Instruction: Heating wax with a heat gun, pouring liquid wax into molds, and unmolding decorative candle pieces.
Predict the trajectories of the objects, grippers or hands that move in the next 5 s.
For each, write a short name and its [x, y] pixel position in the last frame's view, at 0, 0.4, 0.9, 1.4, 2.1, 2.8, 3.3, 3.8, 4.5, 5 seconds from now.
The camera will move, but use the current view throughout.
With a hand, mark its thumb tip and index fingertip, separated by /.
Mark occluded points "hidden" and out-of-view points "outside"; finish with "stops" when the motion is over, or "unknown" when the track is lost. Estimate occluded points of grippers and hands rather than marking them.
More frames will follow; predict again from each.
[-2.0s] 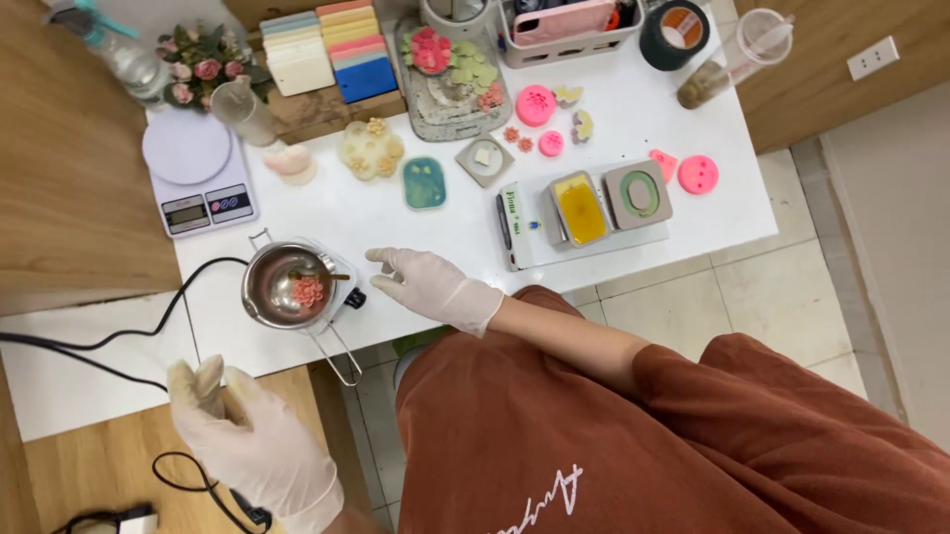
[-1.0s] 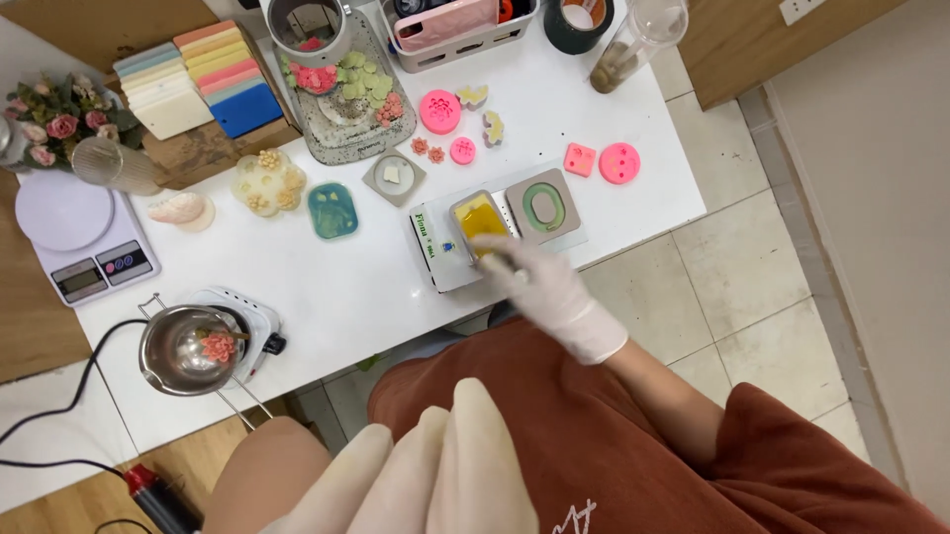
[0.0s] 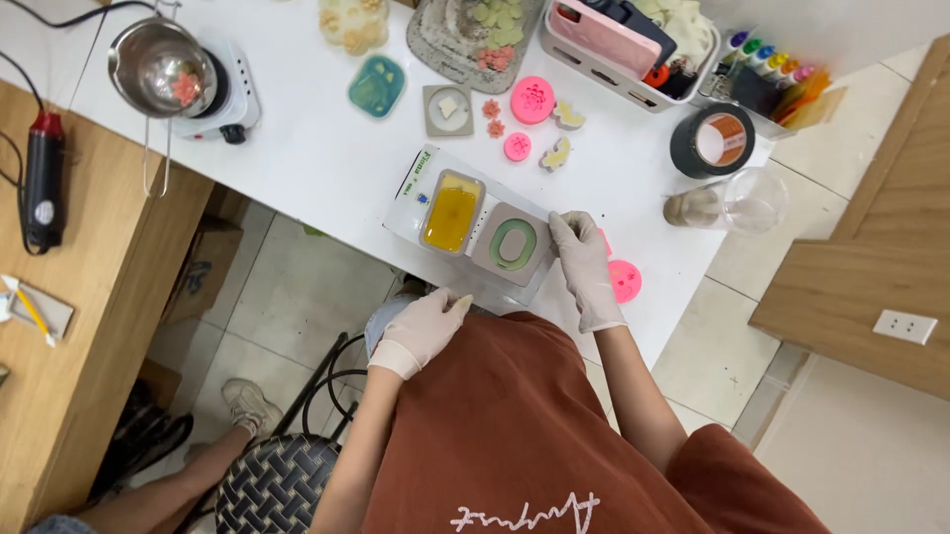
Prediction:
gray square mold with green oval ring: [512, 243] [547, 223] [584, 206] [343, 193] [307, 80] [298, 78] stops
small gray irregular silicone mold: [555, 154] [555, 154] [555, 154] [555, 154] [555, 154] [555, 154] [546, 154] [531, 89] [448, 77] [448, 99]
yellow branch-shaped wax piece: [557, 153] [557, 153] [557, 153] [557, 153] [557, 153] [557, 153] [547, 152] [537, 88] [453, 73] [454, 100]
left hand: [465, 298]/[454, 309] [481, 297]/[468, 303] [433, 255]/[453, 265] [283, 182]/[323, 172] [264, 61]/[286, 73] [294, 94]/[281, 77] [313, 180]/[294, 153] [375, 121]/[386, 96] [458, 98]/[458, 41] [408, 74]/[429, 40]
right hand: [553, 217]/[554, 227] [594, 205]/[588, 212] [642, 190]/[608, 186] [376, 187]/[382, 172] [513, 186]/[510, 189] [525, 173]/[548, 129] [527, 166]/[550, 133] [500, 109]/[544, 17] [427, 165]/outside [470, 100]/[461, 89]

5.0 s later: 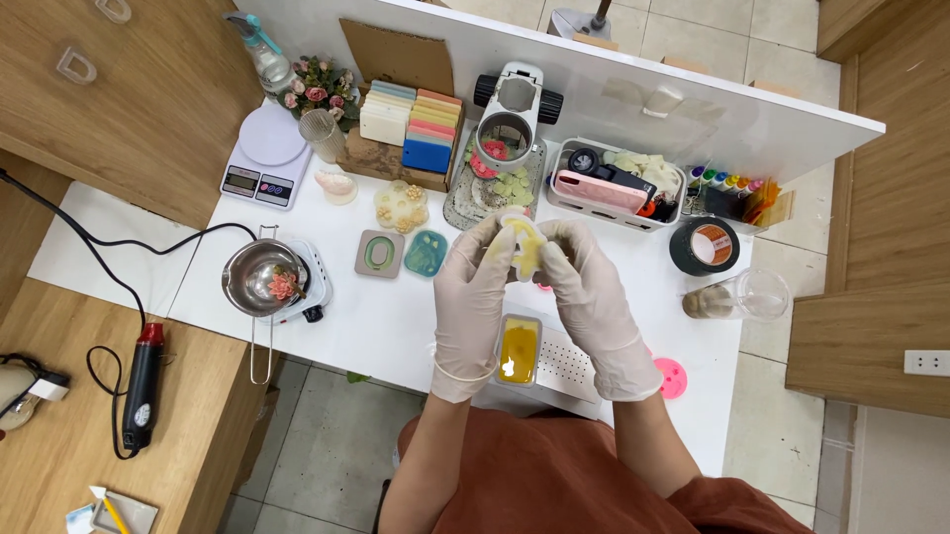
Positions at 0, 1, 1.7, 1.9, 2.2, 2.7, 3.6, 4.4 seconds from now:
small gray irregular silicone mold: [521, 246] [521, 254] [520, 257] [520, 257] [523, 244] [517, 247] [497, 214] [494, 224]
yellow branch-shaped wax piece: [525, 246] [523, 254] [521, 257] [521, 257] [525, 242] [517, 249] [500, 217] [494, 223]
left hand: [507, 237]/[513, 213] [498, 240]/[510, 218] [493, 239]/[509, 224] [492, 238]/[509, 225] [496, 235]/[508, 213] [486, 239]/[499, 229] [493, 215]/[479, 177] [464, 244]/[474, 231]
right hand: [546, 245]/[535, 239] [550, 240]/[534, 247] [549, 239]/[530, 250] [549, 236]/[529, 252] [549, 231]/[530, 249] [555, 208]/[533, 210] [519, 240]/[511, 234] [520, 233]/[503, 244]

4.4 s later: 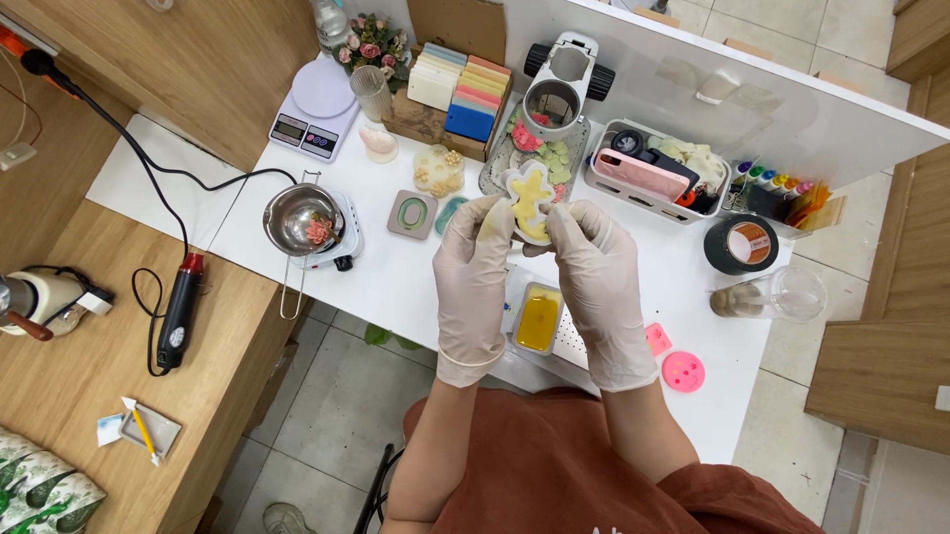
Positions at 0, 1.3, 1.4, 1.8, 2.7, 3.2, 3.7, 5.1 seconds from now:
small gray irregular silicone mold: [528, 203] [524, 215] [526, 215] [534, 217] [543, 217] [540, 221] [534, 222] [530, 229]
yellow branch-shaped wax piece: [528, 202] [524, 215] [528, 215] [535, 219] [543, 218] [540, 221] [534, 220] [530, 226]
left hand: [501, 214]/[510, 205] [506, 221]/[504, 202] [517, 223]/[507, 202] [521, 225]/[514, 205] [531, 225]/[523, 205] [523, 221]/[524, 206] [507, 216]/[519, 210] [504, 225]/[512, 208]
right hand: [555, 211]/[537, 220] [533, 239]/[527, 212] [534, 238]/[527, 210] [543, 236]/[535, 222] [544, 244]/[540, 221] [549, 244]/[538, 225] [553, 235]/[536, 221] [541, 253]/[534, 224]

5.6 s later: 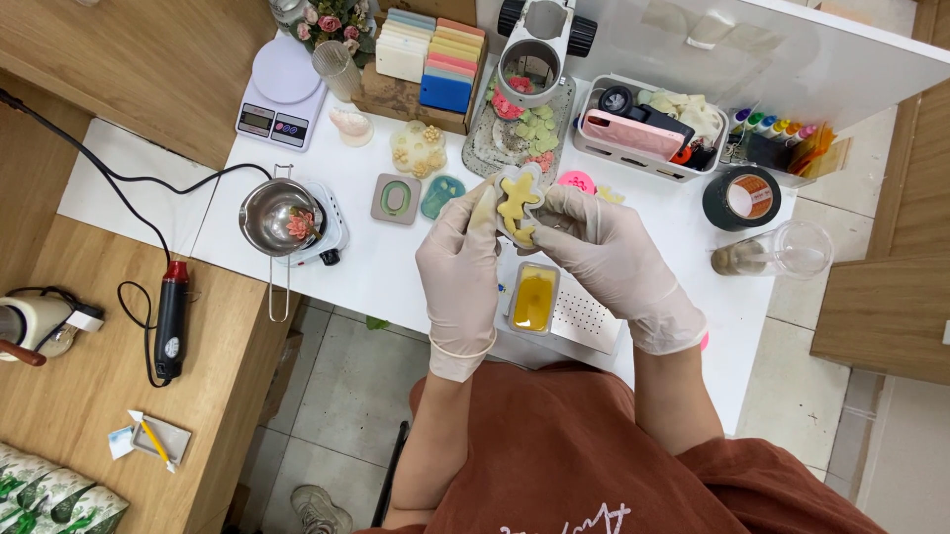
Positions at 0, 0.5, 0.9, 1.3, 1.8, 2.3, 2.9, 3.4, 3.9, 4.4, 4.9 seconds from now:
small gray irregular silicone mold: [517, 205] [521, 207] [511, 206] [510, 195] [523, 199] [524, 222] [522, 224] [520, 220] [520, 222] [507, 218] [509, 220]
yellow branch-shaped wax piece: [517, 202] [521, 204] [509, 205] [509, 195] [522, 198] [521, 219] [521, 222] [520, 220] [519, 222] [503, 213] [511, 204]
left hand: [491, 203]/[499, 178] [495, 204]/[501, 176] [480, 202]/[495, 181] [477, 197]/[489, 181] [490, 198]/[500, 188] [498, 201]/[504, 190] [487, 196]/[516, 196] [491, 198]/[508, 195] [486, 198]/[508, 196] [475, 200]/[491, 201] [487, 203]/[491, 211]
right hand: [535, 231]/[523, 202] [536, 232]/[525, 202] [530, 237]/[515, 212] [519, 228]/[534, 152] [544, 197]/[540, 153] [538, 188]/[521, 180] [544, 191]/[538, 199] [538, 190]/[527, 191] [536, 188]/[524, 190] [484, 249]/[489, 180] [517, 226]/[516, 186]

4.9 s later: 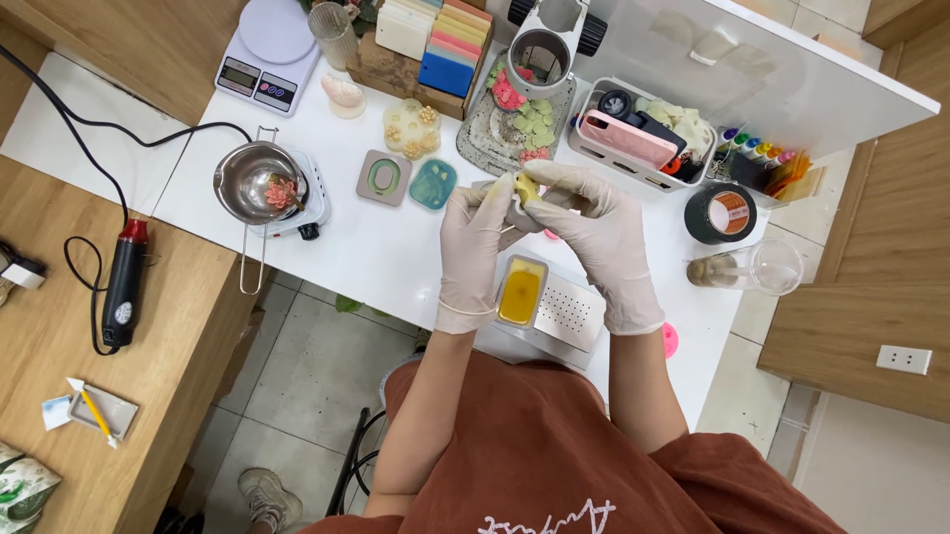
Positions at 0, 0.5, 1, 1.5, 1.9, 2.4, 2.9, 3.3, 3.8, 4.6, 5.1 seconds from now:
small gray irregular silicone mold: [521, 205] [530, 208] [534, 218] [529, 214] [524, 205] [499, 200] [419, 255] [416, 260] [427, 259] [450, 257] [450, 257]
yellow branch-shaped wax piece: [525, 188] [539, 190] [547, 211] [596, 249] [589, 300] [563, 290] [575, 292] stops
tiny yellow wax fragment: hidden hidden hidden hidden hidden hidden hidden [612, 309] [616, 304] [578, 288] [615, 284]
left hand: [502, 184]/[502, 193] [507, 189]/[501, 197] [517, 192]/[504, 205] [509, 184]/[515, 191] [510, 179]/[522, 182] [482, 180]/[489, 185] [410, 231]/[414, 239] [426, 245]/[419, 252] [483, 239]/[488, 236] [553, 240]/[598, 263] [586, 232]/[622, 243]
right hand: [530, 211]/[533, 170] [555, 189]/[548, 172] [573, 200]/[550, 194] [594, 262]/[594, 235] [582, 307]/[587, 290] [554, 297]/[563, 278] [615, 287]/[609, 279] [668, 286]/[619, 272] [675, 286]/[621, 270] [601, 308]/[618, 279] [610, 294]/[626, 280]

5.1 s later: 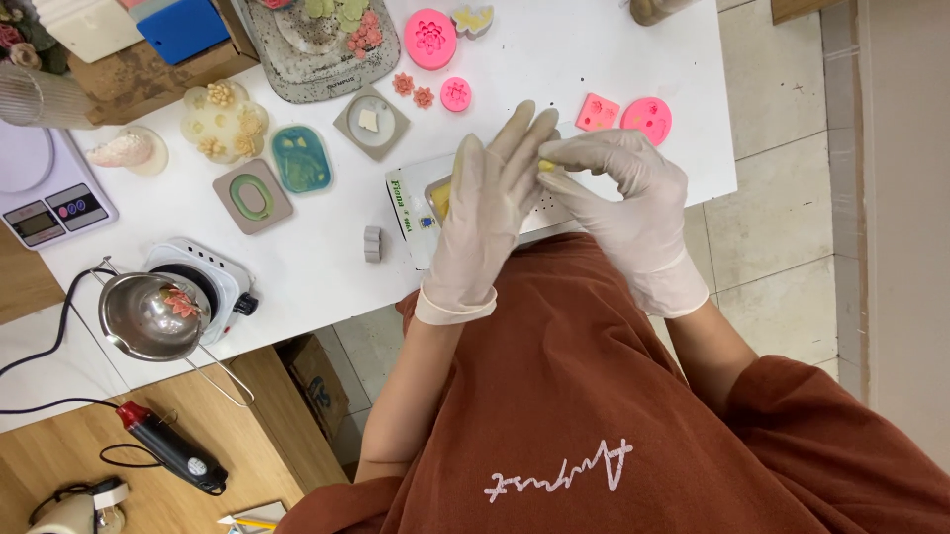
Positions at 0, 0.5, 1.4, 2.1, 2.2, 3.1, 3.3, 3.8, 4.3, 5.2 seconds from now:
yellow branch-shaped wax piece: [525, 174] [525, 173] [530, 167] [531, 157] [531, 157] [535, 157] stops
left hand: [463, 143]/[526, 104] [527, 184]/[522, 153] [523, 172]/[520, 159] [529, 161]/[521, 151] [527, 161]/[521, 151] [531, 162]/[523, 152] stops
right hand: [548, 179]/[555, 151] [542, 192]/[548, 177] [547, 183]/[553, 167] [544, 181]/[553, 161] [543, 184]/[555, 156] [545, 175]/[559, 161] [543, 175]/[557, 161] [543, 179]/[555, 162] [544, 179]/[556, 160] [544, 177]/[557, 151]

